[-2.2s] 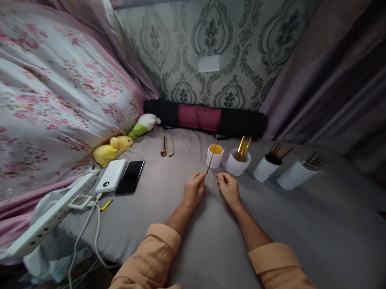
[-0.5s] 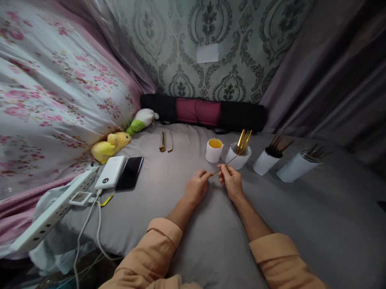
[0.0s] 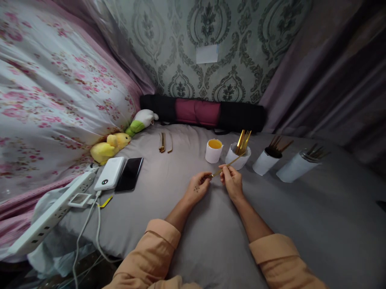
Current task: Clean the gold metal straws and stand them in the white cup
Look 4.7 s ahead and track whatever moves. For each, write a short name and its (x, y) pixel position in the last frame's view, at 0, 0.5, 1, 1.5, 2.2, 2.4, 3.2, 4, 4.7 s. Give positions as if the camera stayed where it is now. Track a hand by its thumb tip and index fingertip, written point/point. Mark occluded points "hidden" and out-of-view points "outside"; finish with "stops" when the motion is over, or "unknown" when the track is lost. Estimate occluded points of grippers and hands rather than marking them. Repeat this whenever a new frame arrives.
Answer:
gold metal straw: (228, 165) (230, 164) (230, 163) (228, 164) (230, 169) (231, 169) (231, 170) (245, 158) (267, 142)
right hand: (225, 167)/(220, 168) (226, 167)/(221, 168) (225, 168)/(220, 170) (225, 167)/(220, 167) (245, 157)/(238, 159) (251, 156)/(244, 157) (253, 156)/(248, 158) (276, 143)/(270, 147) (300, 126)/(290, 127)

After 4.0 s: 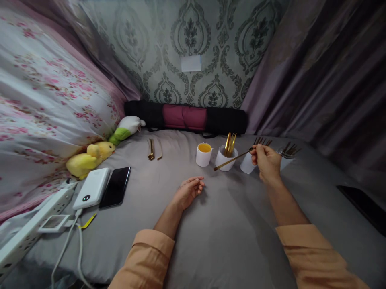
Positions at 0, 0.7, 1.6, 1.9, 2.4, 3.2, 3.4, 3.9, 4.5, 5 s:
gold metal straw: (233, 159) (250, 143) (236, 145) (235, 144) (235, 145) (236, 145) (236, 145) hidden hidden hidden
right hand: (258, 144)/(253, 147) (276, 128)/(268, 129) (244, 133)/(240, 136) (242, 135)/(237, 138) (241, 135)/(238, 137) (242, 138)/(238, 138) (244, 137)/(239, 138) (246, 136)/(241, 139) (245, 139)/(239, 145) (232, 151)/(228, 157)

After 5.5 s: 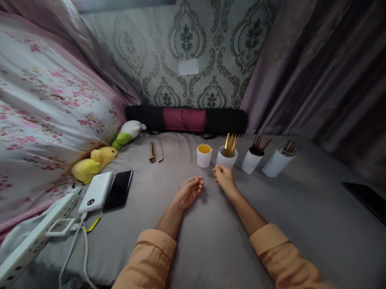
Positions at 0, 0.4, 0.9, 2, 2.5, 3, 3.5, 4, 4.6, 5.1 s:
left hand: (200, 180)/(202, 178) (200, 180)/(202, 178) (200, 180)/(201, 178) (183, 167)/(182, 167) (173, 164)/(173, 164) (163, 162)/(164, 160) stops

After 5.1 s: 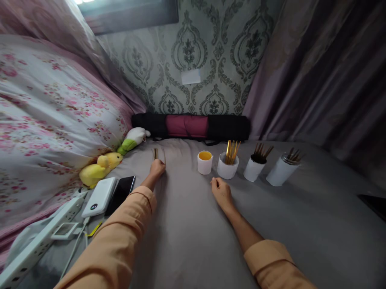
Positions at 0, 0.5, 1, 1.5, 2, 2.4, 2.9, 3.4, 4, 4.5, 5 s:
gold metal straw: (164, 157) (166, 158) (168, 159) (171, 161) (175, 165) (177, 168) (181, 168) (183, 165) (193, 163) (203, 169) (211, 175)
right hand: (214, 179)/(211, 184) (214, 179)/(211, 184) (214, 179)/(211, 183) (214, 179)/(211, 184) (214, 179)/(210, 184) (213, 179)/(210, 184) (213, 179)/(210, 184) (212, 180)/(210, 184) (210, 179)/(208, 182) (210, 180)/(206, 179) (210, 181)/(207, 177)

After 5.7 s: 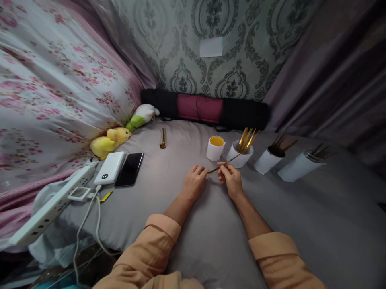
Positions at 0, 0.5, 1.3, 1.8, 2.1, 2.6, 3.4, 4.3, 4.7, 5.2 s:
gold metal straw: (225, 164) (227, 164) (228, 164) (228, 164) (229, 164) (230, 163) (231, 164) (230, 165) (230, 165) (238, 161)
left hand: (206, 176)/(210, 171) (205, 174)/(210, 172) (207, 171)/(209, 171) (209, 171)/(211, 172) (211, 172)/(213, 174) (212, 176)/(215, 177) (214, 179)/(216, 178) (213, 179)/(215, 178) (213, 179)/(214, 178) (210, 176)/(213, 176)
right hand: (222, 166)/(218, 164) (222, 166)/(218, 165) (225, 165)/(221, 165) (226, 165)/(221, 166) (226, 165)/(221, 167) (226, 165)/(221, 167) (237, 158)/(231, 159) (250, 151)/(243, 151) (250, 150)/(244, 153) (265, 144)/(257, 148)

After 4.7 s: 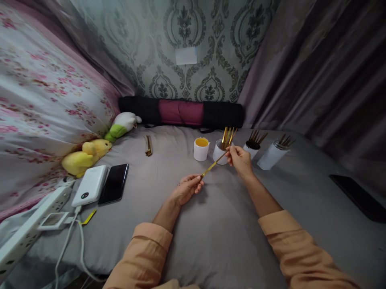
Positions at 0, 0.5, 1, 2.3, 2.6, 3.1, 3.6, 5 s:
gold metal straw: (216, 162) (222, 157) (237, 141) (231, 136) (227, 136) (224, 137) (224, 137) hidden
right hand: (231, 146)/(227, 149) (241, 140)/(236, 144) (262, 122)/(257, 128) (236, 119)/(233, 121) (230, 121)/(227, 124) (225, 126)/(222, 129) (225, 127)/(223, 130) (220, 135)/(217, 142)

